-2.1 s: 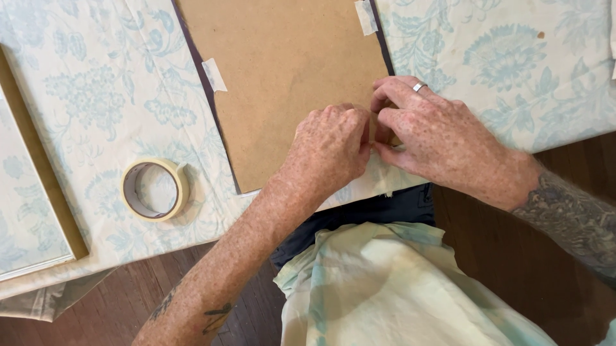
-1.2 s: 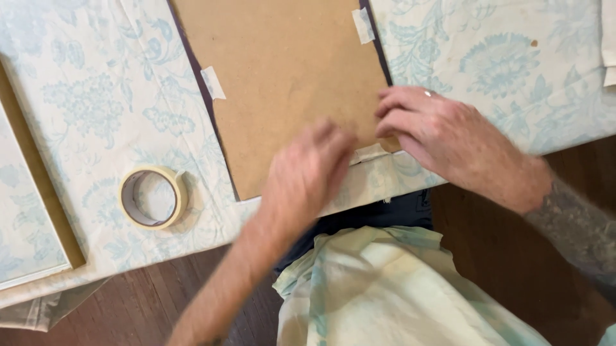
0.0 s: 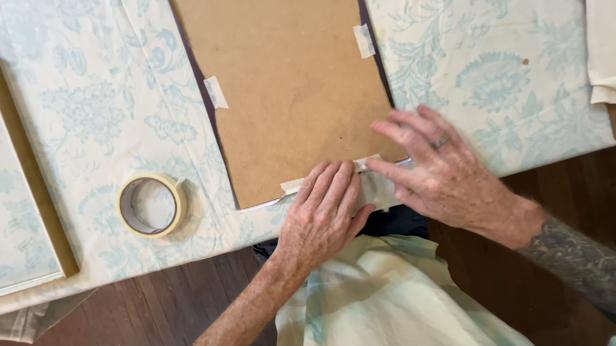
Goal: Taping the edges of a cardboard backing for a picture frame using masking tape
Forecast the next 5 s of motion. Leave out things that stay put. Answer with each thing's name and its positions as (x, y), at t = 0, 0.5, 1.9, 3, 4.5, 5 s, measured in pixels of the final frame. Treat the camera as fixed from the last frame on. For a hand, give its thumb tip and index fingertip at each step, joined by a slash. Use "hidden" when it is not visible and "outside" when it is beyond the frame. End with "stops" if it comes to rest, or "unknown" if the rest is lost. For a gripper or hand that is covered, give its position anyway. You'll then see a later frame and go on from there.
roll of masking tape: (152, 205) (152, 205) (152, 205) (136, 215) (141, 220) (139, 241)
short strip of masking tape: hidden hidden hidden hidden (180, 201) (162, 219)
left hand: (373, 202)/(355, 174) (368, 199)/(359, 167) (371, 197)/(361, 169) (177, 229)/(164, 203) (176, 206)/(185, 203) (159, 215)/(170, 213)
right hand: (394, 184)/(371, 156) (407, 158)/(389, 151) (410, 157)/(385, 143) (173, 209)/(148, 185) (179, 206)/(173, 202) (158, 219)/(155, 220)

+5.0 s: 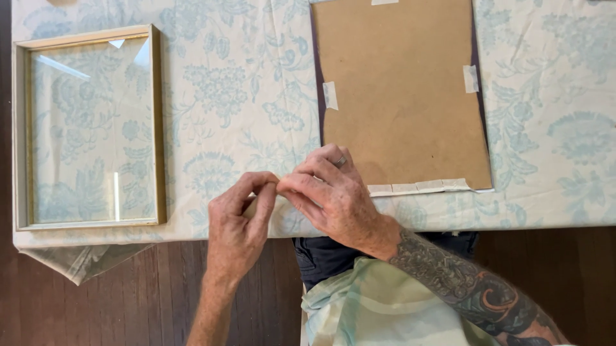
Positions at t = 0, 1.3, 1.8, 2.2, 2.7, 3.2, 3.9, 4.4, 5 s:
roll of masking tape: (253, 202) (235, 175) stops
short strip of masking tape: (278, 187) (363, 223) (361, 222) (358, 219) (367, 218) (360, 212) (357, 206) stops
left hand: (273, 185)/(280, 186) (351, 220)/(351, 222) (334, 216)/(338, 213) (342, 198)/(336, 207) (349, 199)/(350, 196) (361, 200)/(352, 196) (348, 193)/(351, 195) stops
right hand: (279, 185)/(278, 186) (371, 225)/(370, 227) (380, 230)/(363, 226) (376, 218)/(360, 219) (372, 229)/(371, 224) (366, 218)/(366, 217) (366, 211)/(358, 209) (367, 209)/(355, 209) (369, 204)/(353, 205)

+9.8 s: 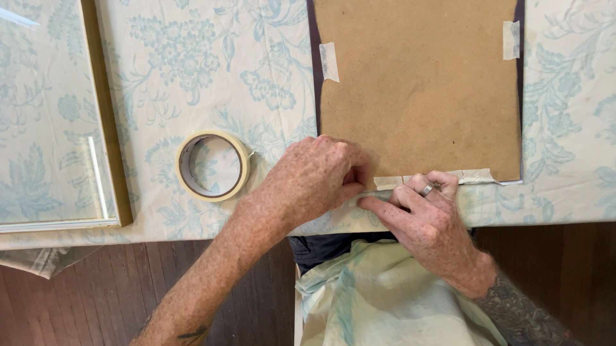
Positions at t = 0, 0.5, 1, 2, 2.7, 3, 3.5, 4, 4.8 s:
short strip of masking tape: (360, 198) (366, 197) (367, 195) (367, 190) (373, 191) (374, 192) (371, 193) (370, 195) (366, 194)
left hand: (354, 187)/(358, 186) (367, 203)/(359, 196) (363, 190)/(361, 190) (352, 185)/(349, 188) (355, 191)/(358, 195) (360, 190)/(357, 197) (362, 191)/(354, 192) (364, 189)/(353, 193) (354, 196)/(346, 199)
right hand: (373, 199)/(359, 199) (377, 199)/(367, 200) (380, 197)/(371, 195) (384, 187)/(373, 168) (387, 193)/(367, 176) (373, 195)/(367, 176) (399, 188)/(369, 174) (383, 194)/(363, 173) (374, 190)/(373, 183)

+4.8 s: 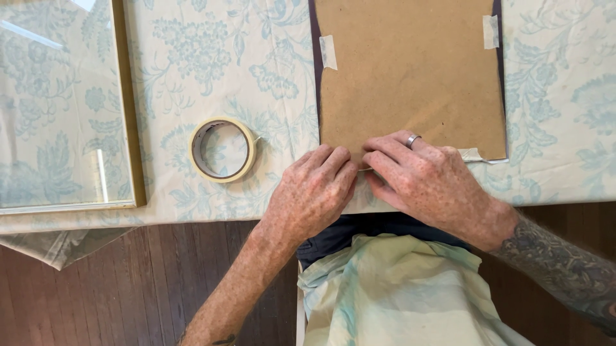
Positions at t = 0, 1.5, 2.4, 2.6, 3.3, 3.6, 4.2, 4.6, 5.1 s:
short strip of masking tape: (363, 170) (362, 178) (355, 197) (354, 195) hidden hidden (378, 198) (378, 196) (359, 184)
left hand: (352, 173)/(345, 175) (345, 169)/(344, 171) (345, 162)/(342, 157) (343, 158)/(340, 158) (346, 158)/(346, 156) (348, 162)/(346, 153) (356, 159)/(338, 136) (339, 164)/(336, 145) (351, 164)/(337, 146)
right hand: (370, 166)/(369, 158) (366, 171)/(369, 154) (362, 170)/(377, 151) (358, 167)/(376, 150) (358, 157)/(374, 147) (360, 155)/(373, 144) (356, 165)/(375, 148) (365, 154)/(373, 143) (377, 171)/(379, 166)

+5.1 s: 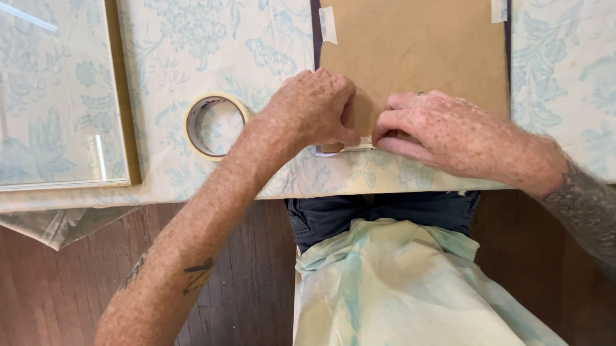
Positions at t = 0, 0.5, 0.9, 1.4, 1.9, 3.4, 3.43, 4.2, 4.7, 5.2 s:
brown cardboard backing board with dark front: (414, 53) (414, 53) (414, 53) (414, 53) (414, 53) outside outside outside outside outside
short strip of masking tape: (360, 143) (325, 139) (317, 135) (331, 136) outside outside outside hidden hidden hidden
left hand: (352, 142)/(337, 124) (348, 139)/(339, 123) (356, 143)/(344, 107) (352, 140)/(341, 110) (341, 126)/(339, 124) (299, 15)/outside outside unknown
right hand: (378, 148)/(380, 144) (373, 162)/(367, 155) (347, 159)/(347, 153) (364, 159)/(369, 157) (448, 137)/(444, 134) outside outside unknown

